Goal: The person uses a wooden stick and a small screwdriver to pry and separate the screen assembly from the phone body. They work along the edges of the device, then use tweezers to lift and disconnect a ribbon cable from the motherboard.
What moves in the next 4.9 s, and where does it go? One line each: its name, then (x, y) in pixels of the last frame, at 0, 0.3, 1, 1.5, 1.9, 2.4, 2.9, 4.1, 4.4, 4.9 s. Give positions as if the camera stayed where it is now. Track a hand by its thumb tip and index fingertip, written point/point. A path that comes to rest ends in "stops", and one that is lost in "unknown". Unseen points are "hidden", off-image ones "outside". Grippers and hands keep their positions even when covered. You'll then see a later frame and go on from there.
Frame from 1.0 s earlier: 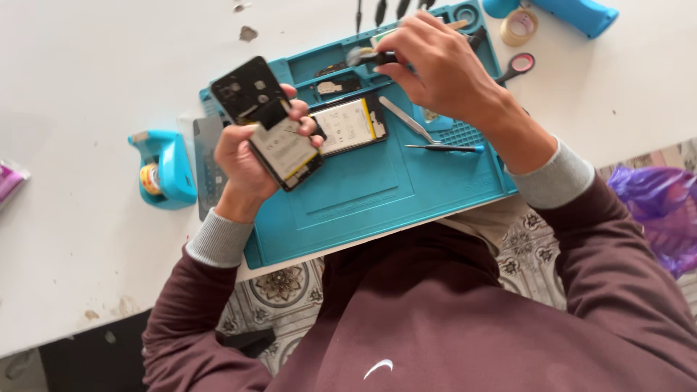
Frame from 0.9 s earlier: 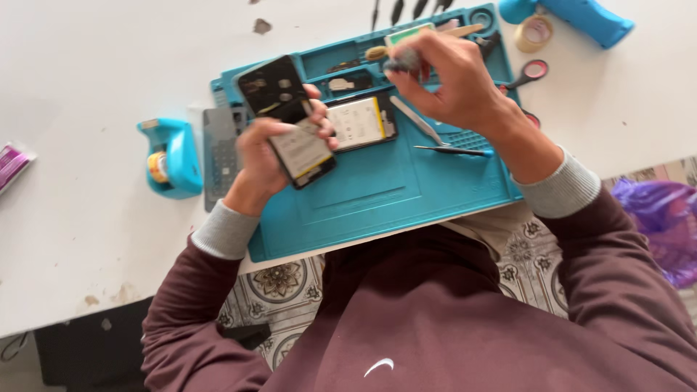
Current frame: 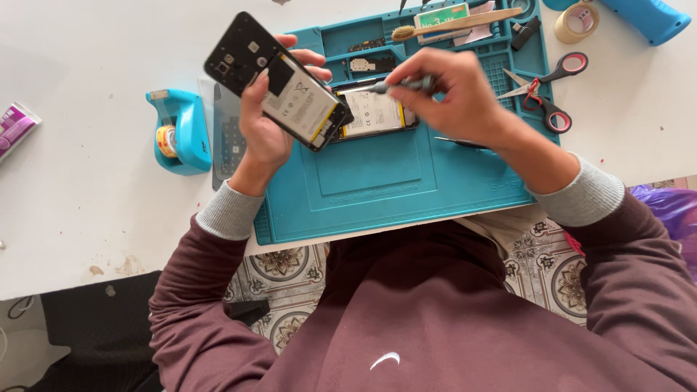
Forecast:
small dark precision screwdriver: (392, 86) (391, 94) (382, 97) (382, 106) (383, 108) (382, 96) stops
left hand: (265, 77)/(290, 43) (267, 72)/(292, 45) (267, 73)/(291, 47) (267, 73)/(290, 47) (270, 74)/(293, 47) (266, 65)/(291, 42) (263, 65)/(290, 43) (259, 45)/(295, 28) (258, 41)/(295, 23) (256, 39)/(294, 20)
right hand: (393, 95)/(388, 84) (396, 94)/(386, 89) (386, 99)/(374, 91) (381, 104)/(384, 98) (373, 112)/(393, 108) (365, 110)/(371, 84) (369, 118)/(357, 77) (366, 105)/(388, 77) (365, 107)/(382, 75) (368, 105)/(382, 68)

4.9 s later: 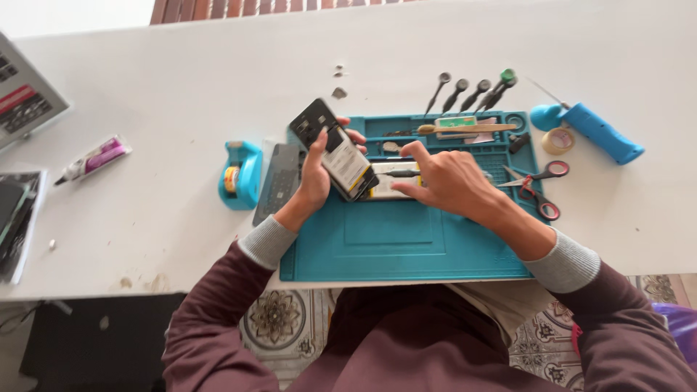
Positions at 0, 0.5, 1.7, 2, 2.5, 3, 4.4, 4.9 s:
left hand: (324, 120)/(352, 113) (322, 125)/(350, 119) (347, 150)/(347, 125) stops
right hand: (396, 181)/(410, 155) (399, 185)/(410, 150) (407, 182)/(412, 169) (405, 183)/(411, 172) (406, 183)/(412, 171) (404, 183)/(411, 172) (400, 184)/(410, 163) (401, 186)/(404, 169)

